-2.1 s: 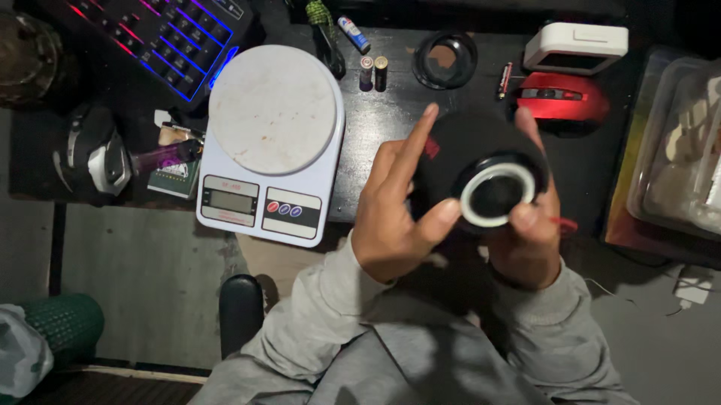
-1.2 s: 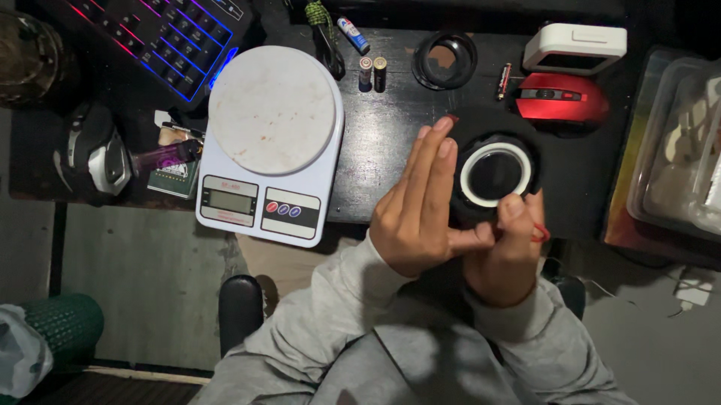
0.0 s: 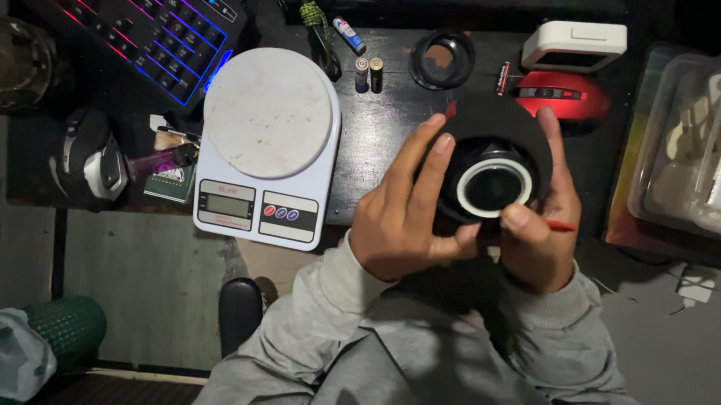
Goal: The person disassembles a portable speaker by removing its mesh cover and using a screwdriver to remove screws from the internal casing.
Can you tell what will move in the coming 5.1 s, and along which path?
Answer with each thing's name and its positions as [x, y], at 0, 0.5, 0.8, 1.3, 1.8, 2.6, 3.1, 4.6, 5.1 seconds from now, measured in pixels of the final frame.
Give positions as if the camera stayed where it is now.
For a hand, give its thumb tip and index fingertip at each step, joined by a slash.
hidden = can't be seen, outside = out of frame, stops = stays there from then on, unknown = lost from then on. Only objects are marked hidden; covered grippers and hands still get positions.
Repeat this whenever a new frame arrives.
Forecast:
black portable speaker body with red loop: [493, 180] [453, 210] [475, 216] [491, 194] [472, 216] [472, 201] [483, 213] [550, 149] [605, 142]
black mesh speaker cover: [493, 121] [459, 165] [450, 176] [456, 185] [490, 170] [480, 145] [493, 163] [486, 215] [433, 171]
left hand: [482, 212]/[444, 132] [463, 224]/[485, 150] [473, 211]/[453, 108] [466, 235]/[460, 132] [442, 276]/[413, 130] [426, 226]/[427, 123] [443, 244]/[443, 136] [467, 249]/[488, 238] [386, 191]/[394, 157]
right hand: [508, 203]/[542, 117] [467, 231]/[509, 130] [443, 248]/[481, 156] [448, 263]/[535, 152] [470, 248]/[578, 150] [488, 230]/[560, 141] [482, 230]/[568, 141] [494, 201]/[607, 144] [659, 200]/[643, 108]

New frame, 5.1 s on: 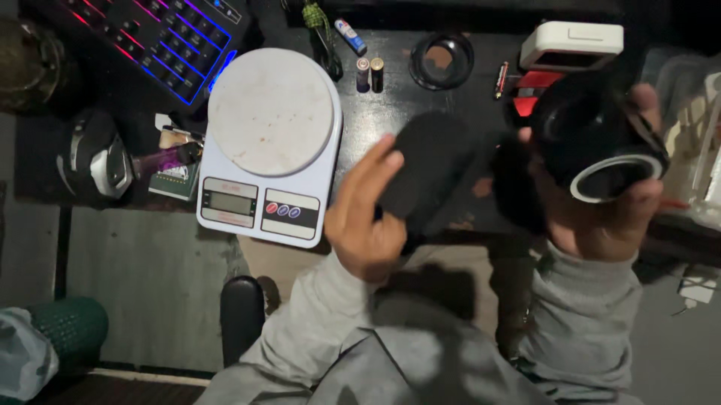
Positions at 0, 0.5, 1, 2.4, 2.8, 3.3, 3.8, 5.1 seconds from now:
black portable speaker body with red loop: [595, 141] [582, 162] [573, 160] [476, 170] [469, 177] [461, 187] [449, 191] hidden
black mesh speaker cover: [428, 171] [446, 104] [442, 90] [434, 72] stops
left hand: [381, 190]/[387, 156] [418, 154]/[413, 99] [456, 149]/[463, 116] [442, 202]/[435, 134] [436, 208]/[432, 141] [433, 219]/[424, 144] [428, 225]/[400, 140] outside
right hand: [648, 197]/[633, 107] outside/[550, 90] [684, 138]/[551, 86] [499, 211]/[515, 128] [493, 213]/[495, 143] [486, 228]/[488, 152] [588, 141]/[577, 94] unknown

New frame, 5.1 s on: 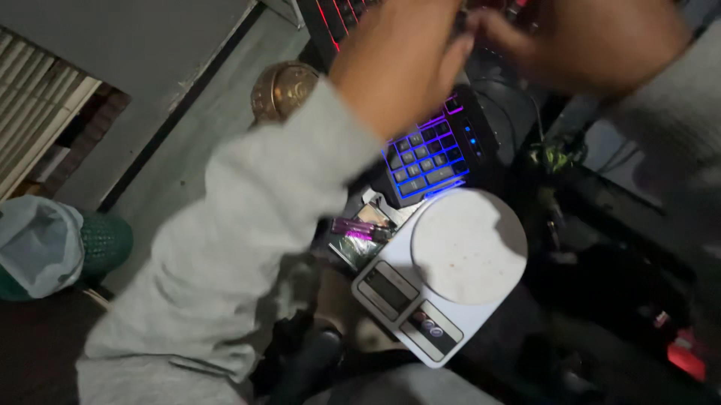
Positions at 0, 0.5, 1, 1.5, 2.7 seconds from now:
perforated beige cup of tools: hidden hidden hidden [600, 360] outside
left hand: [464, 45]/[458, 16] [494, 57]/[477, 32] [509, 133]/[486, 78] outside/[507, 404] outside

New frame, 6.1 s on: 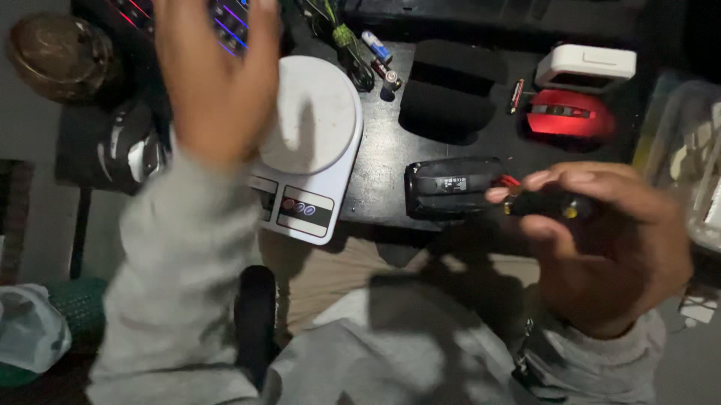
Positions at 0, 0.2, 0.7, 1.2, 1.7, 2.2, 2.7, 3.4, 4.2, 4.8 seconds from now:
black and yellow screwdriver: [539, 206] [514, 207] [498, 209] [500, 209] [480, 216] [473, 222] [477, 196] [482, 199] [487, 201] [480, 199]
right hand: [538, 218]/[584, 185] [507, 217]/[549, 188] [495, 212]/[533, 191] [496, 210]/[533, 194] [493, 218]/[503, 199] [485, 219]/[489, 205] [494, 214]/[497, 174] [497, 228]/[488, 220] [511, 220]/[513, 193] [500, 217]/[503, 176]

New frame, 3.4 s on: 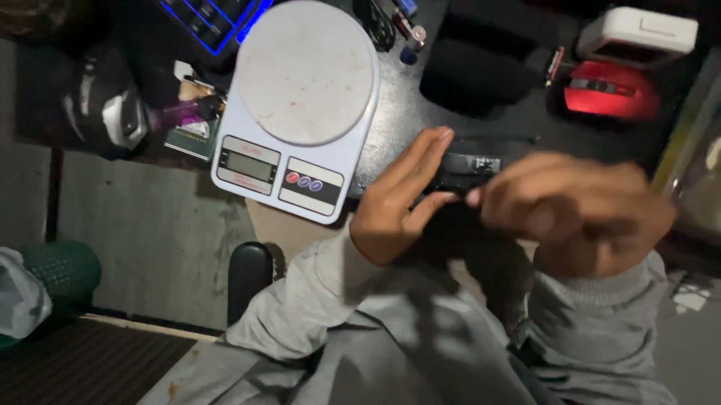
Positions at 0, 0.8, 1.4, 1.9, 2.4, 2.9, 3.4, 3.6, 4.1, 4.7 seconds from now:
black and yellow screwdriver: [526, 180] [531, 183] [528, 181] [527, 194] [527, 190] [533, 190] [513, 205] [496, 200] [522, 201] [529, 202]
right hand: [546, 217]/[531, 206] [563, 208]/[563, 175] [555, 206]/[559, 154] [554, 199]/[554, 176] [531, 200]/[559, 162] [564, 211]/[564, 158] [545, 200]/[543, 198] [554, 194]/[542, 189] [528, 208]/[555, 186] [521, 212]/[562, 191]

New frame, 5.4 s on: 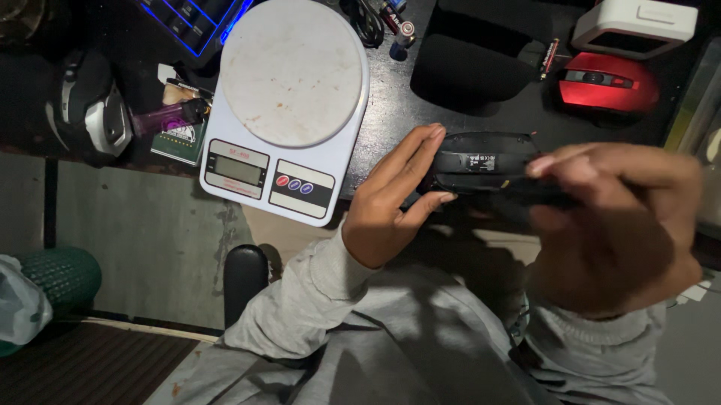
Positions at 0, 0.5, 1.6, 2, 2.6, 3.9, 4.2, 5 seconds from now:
black and yellow screwdriver: [526, 190] [531, 202] [527, 198] [526, 196] [528, 193] [534, 190] [528, 205] [537, 193]
right hand: [543, 201]/[583, 174] [520, 211]/[580, 178] [559, 216]/[585, 181] [556, 204]/[582, 181] [551, 195]/[575, 184] [566, 197]/[600, 163] [556, 217]/[568, 173] [554, 202]/[606, 174]

